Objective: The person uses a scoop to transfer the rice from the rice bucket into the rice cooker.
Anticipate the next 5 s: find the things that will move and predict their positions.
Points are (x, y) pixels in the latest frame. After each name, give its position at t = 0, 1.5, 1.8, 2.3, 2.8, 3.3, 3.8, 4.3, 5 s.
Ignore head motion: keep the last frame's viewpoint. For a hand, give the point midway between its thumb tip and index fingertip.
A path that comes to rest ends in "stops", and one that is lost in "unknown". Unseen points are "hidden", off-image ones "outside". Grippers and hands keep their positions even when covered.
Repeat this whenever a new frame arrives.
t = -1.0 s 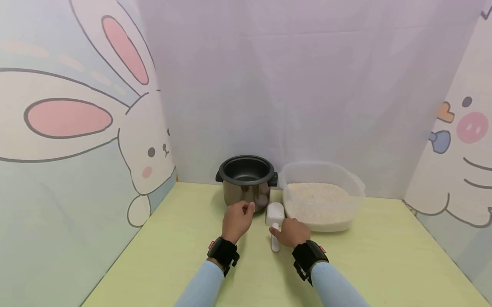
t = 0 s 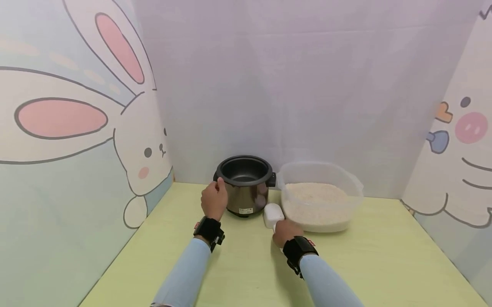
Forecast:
white plastic scoop: (274, 219) (286, 223) (283, 214) (282, 192) (296, 168) (314, 175) (321, 180) (325, 185) (317, 190)
left hand: (224, 186) (217, 175) stops
right hand: (281, 235) (299, 234) (301, 227) (302, 210) (312, 183) (324, 186) (329, 192) (333, 195) (325, 201)

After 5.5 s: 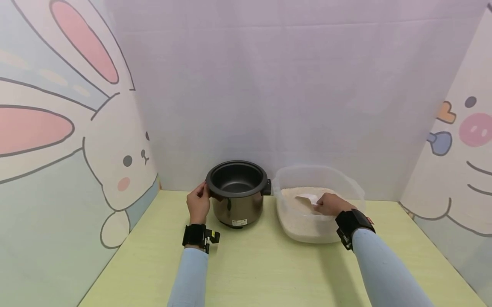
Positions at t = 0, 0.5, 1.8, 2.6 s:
white plastic scoop: (310, 201) (303, 205) (299, 200) (313, 175)
right hand: (321, 208) (312, 210) (315, 201) (324, 179)

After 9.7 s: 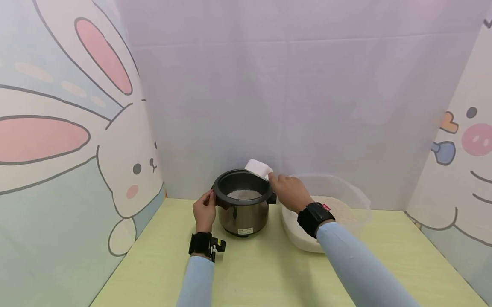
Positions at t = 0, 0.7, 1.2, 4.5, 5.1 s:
white plastic scoop: (261, 171) (297, 164) (315, 173) (318, 209) (306, 207)
right hand: (278, 181) (309, 176) (328, 184) (328, 214) (313, 211)

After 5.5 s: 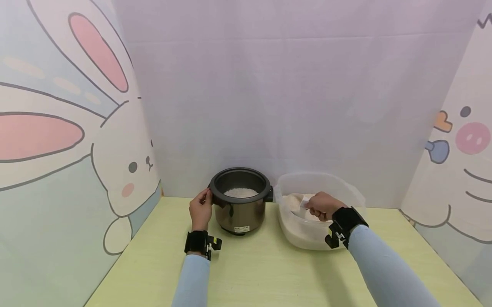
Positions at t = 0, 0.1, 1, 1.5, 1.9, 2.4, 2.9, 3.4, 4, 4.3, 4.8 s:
white plastic scoop: (298, 204) (297, 201) (310, 189) (310, 170) (293, 161) (278, 159) (272, 159) (268, 159) (262, 163) (258, 161) (253, 161)
right hand: (308, 207) (308, 205) (317, 192) (315, 177) (301, 168) (285, 167) (282, 167) (277, 169) (273, 171) (269, 171) (263, 172)

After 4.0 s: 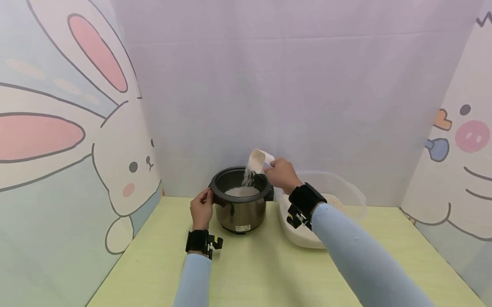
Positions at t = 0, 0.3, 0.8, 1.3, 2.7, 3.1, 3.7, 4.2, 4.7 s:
white plastic scoop: (262, 162) (258, 161) (253, 160) (246, 161) (262, 165) (263, 166) (253, 171) (251, 174) (252, 178)
right hand: (273, 170) (269, 170) (262, 171) (253, 174) (269, 176) (269, 179) (262, 184) (262, 184) (268, 184)

